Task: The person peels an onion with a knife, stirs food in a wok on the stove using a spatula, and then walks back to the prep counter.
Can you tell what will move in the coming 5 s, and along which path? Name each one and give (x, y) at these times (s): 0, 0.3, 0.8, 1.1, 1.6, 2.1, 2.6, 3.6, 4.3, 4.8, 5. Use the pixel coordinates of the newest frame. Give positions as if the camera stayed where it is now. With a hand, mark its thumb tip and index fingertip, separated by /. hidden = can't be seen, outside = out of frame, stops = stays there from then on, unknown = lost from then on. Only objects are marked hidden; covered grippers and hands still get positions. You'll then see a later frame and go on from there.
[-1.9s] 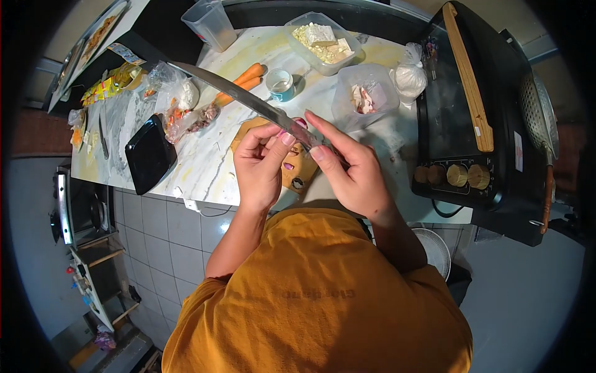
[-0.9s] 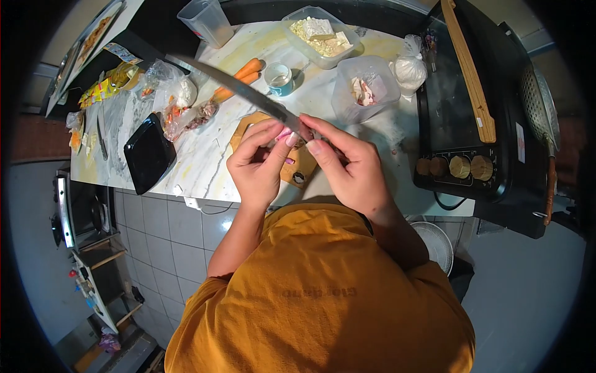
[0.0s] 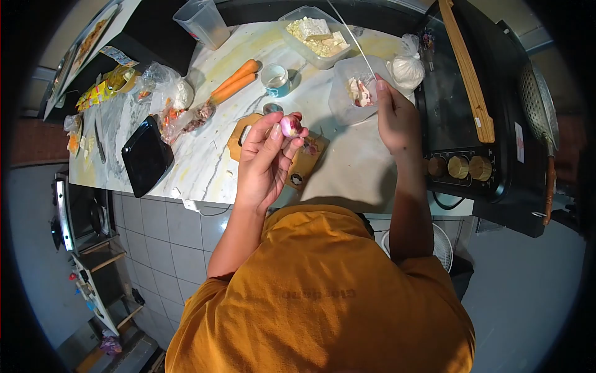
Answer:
long kitchen knife: (361, 52) (360, 56) (356, 65) (262, 84) (257, 109) (277, 80) (278, 81) (360, 54) (261, 103) stops
small purple onion: (291, 126) (292, 123) (291, 119) (295, 121) (296, 127) (300, 129) (303, 130) (300, 127) (305, 123) (301, 125) (299, 126)
left hand: (273, 133)/(279, 113) (275, 130)/(283, 110) (279, 126)/(289, 106) (287, 129)/(287, 108) (289, 136)/(291, 118) (289, 137)/(292, 114) (306, 140)/(300, 116) (294, 140)/(290, 115) (300, 139)/(290, 116) (297, 140)/(288, 121) (300, 138)/(289, 121)
right hand: (379, 86)/(379, 77) (383, 88)/(382, 79) (373, 97)/(370, 87) (326, 138)/(315, 114) (321, 150)/(310, 122) (326, 141)/(312, 125) (327, 135)/(312, 123) (384, 87)/(386, 76) (329, 144)/(321, 110) (324, 148)/(316, 121) (324, 146)/(316, 120)

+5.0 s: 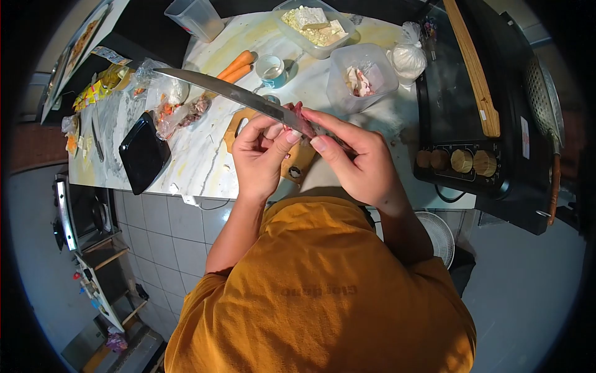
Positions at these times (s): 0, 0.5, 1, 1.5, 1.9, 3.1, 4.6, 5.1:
long kitchen knife: (251, 101) (263, 74) (360, 45) (364, 46) (256, 96) (263, 79) (277, 71) (279, 68)
left hand: (294, 132)/(282, 115) (291, 136)/(281, 113) (278, 124)/(284, 102) (286, 122)/(292, 101) (286, 122)/(289, 102) (284, 128)/(284, 110) (297, 124)/(290, 105) (297, 124)/(296, 110)
right hand: (318, 141)/(310, 114) (320, 134)/(307, 113) (379, 84)/(365, 78) (385, 84)/(382, 70) (323, 140)/(316, 107) (318, 132)/(312, 109) (322, 128)/(313, 104) (320, 128)/(310, 112)

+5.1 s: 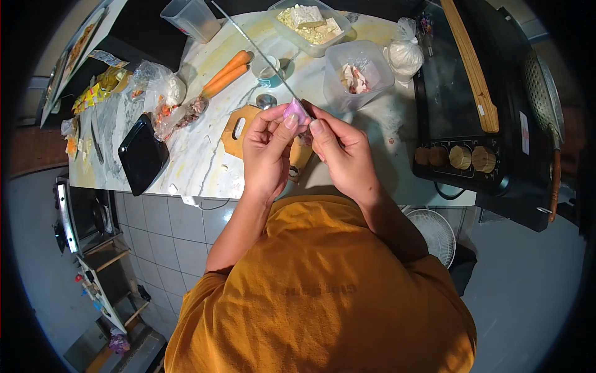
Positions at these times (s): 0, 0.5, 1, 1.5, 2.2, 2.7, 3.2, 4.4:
long kitchen knife: (272, 67) (293, 64) (279, 65) (301, 61) (305, 61) (362, 50) (312, 65) (239, 124)
small purple onion: (295, 115) (294, 116) (290, 111) (293, 116) (279, 115) (281, 115) (297, 122) (282, 124)
left hand: (291, 122)/(290, 109) (281, 122)/(293, 107) (281, 117)/(293, 106) (271, 113)/(296, 111) (269, 107)/(286, 99) (269, 110)/(291, 112) (304, 128)/(301, 102) (278, 128)/(272, 114)
right hand: (314, 126)/(304, 110) (326, 117)/(311, 103) (322, 121)/(312, 105) (333, 111)/(320, 97) (337, 115)/(329, 98) (377, 80)/(383, 62) (348, 107)/(341, 83) (312, 152)/(298, 116)

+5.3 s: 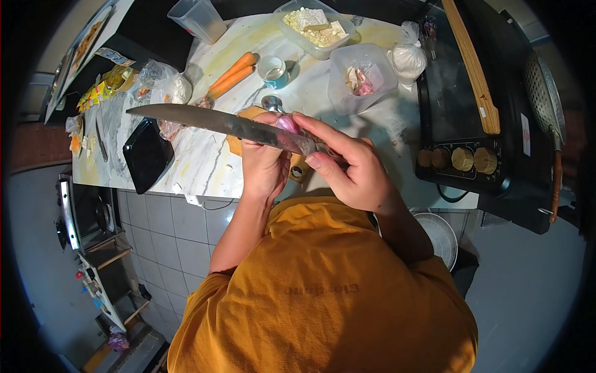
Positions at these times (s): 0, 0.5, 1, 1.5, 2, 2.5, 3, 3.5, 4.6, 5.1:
long kitchen knife: (242, 128) (246, 122) (250, 97) (242, 118) (245, 101) (251, 94) (255, 87) (256, 92) (276, 73) (343, 51)
left hand: (283, 131)/(277, 117) (282, 134)/(275, 120) (276, 132)/(277, 116) (278, 131)/(275, 115) (274, 131)/(275, 115) (274, 128)/(274, 111) (277, 127)/(279, 112) (278, 123)/(277, 106) (274, 123)/(283, 105) (271, 122)/(285, 105)
right hand: (312, 157)/(303, 119) (311, 153)/(300, 120) (313, 148)/(308, 112) (309, 152)/(301, 118) (307, 150)/(300, 122) (314, 149)/(310, 110) (312, 140)/(305, 116) (313, 142)/(306, 106) (324, 128)/(315, 107) (362, 97)/(356, 81)

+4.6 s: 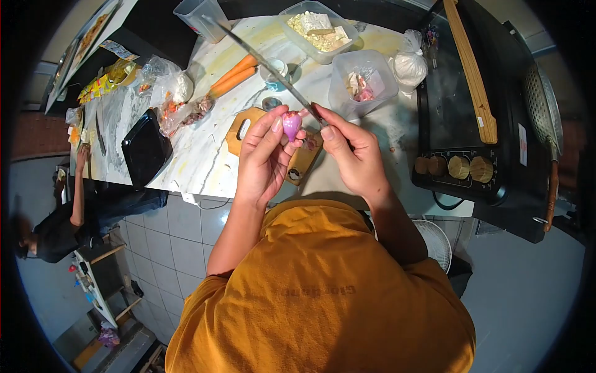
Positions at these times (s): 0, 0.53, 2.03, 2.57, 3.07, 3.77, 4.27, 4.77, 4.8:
long kitchen knife: (278, 76) (346, 56) (361, 52) (358, 55) (365, 52) (257, 104) (258, 104) (262, 94) (265, 91)
right hand: (324, 132)/(315, 111) (362, 102)/(357, 86) (386, 95)/(385, 84) (382, 98)/(384, 86) (382, 98)/(382, 85) (318, 150)/(313, 118) (317, 148)/(309, 116) (321, 146)/(316, 111) (323, 144)/(317, 109)

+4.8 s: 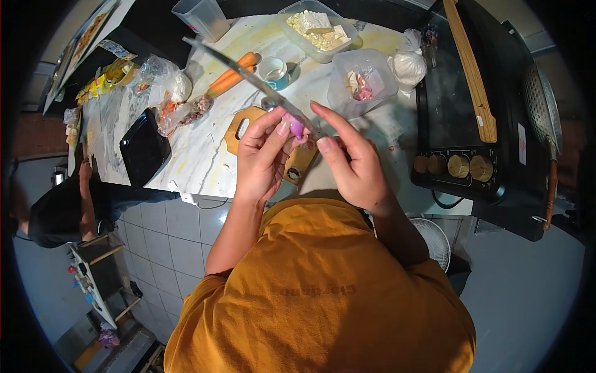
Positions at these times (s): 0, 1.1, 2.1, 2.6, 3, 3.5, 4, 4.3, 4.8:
long kitchen knife: (265, 90) (256, 109) (257, 137) (258, 117) (254, 119) (253, 117) (270, 79) (265, 85) (276, 82)
small purple onion: (294, 125) (297, 136) (291, 141) (295, 143) (294, 137) (295, 135) (295, 133) (307, 140) (302, 133)
left hand: (281, 130)/(283, 110) (289, 141)/(293, 119) (283, 147)/(289, 128) (284, 143)/(292, 125) (283, 139)/(290, 120) unknown
right hand: (324, 143)/(318, 108) (317, 150)/(307, 118) (319, 157)/(306, 129) (313, 149)/(304, 122) (313, 151)/(303, 122) (313, 148)/(304, 125) (323, 136)/(310, 122) (321, 138)/(307, 124) (323, 140)/(314, 120)

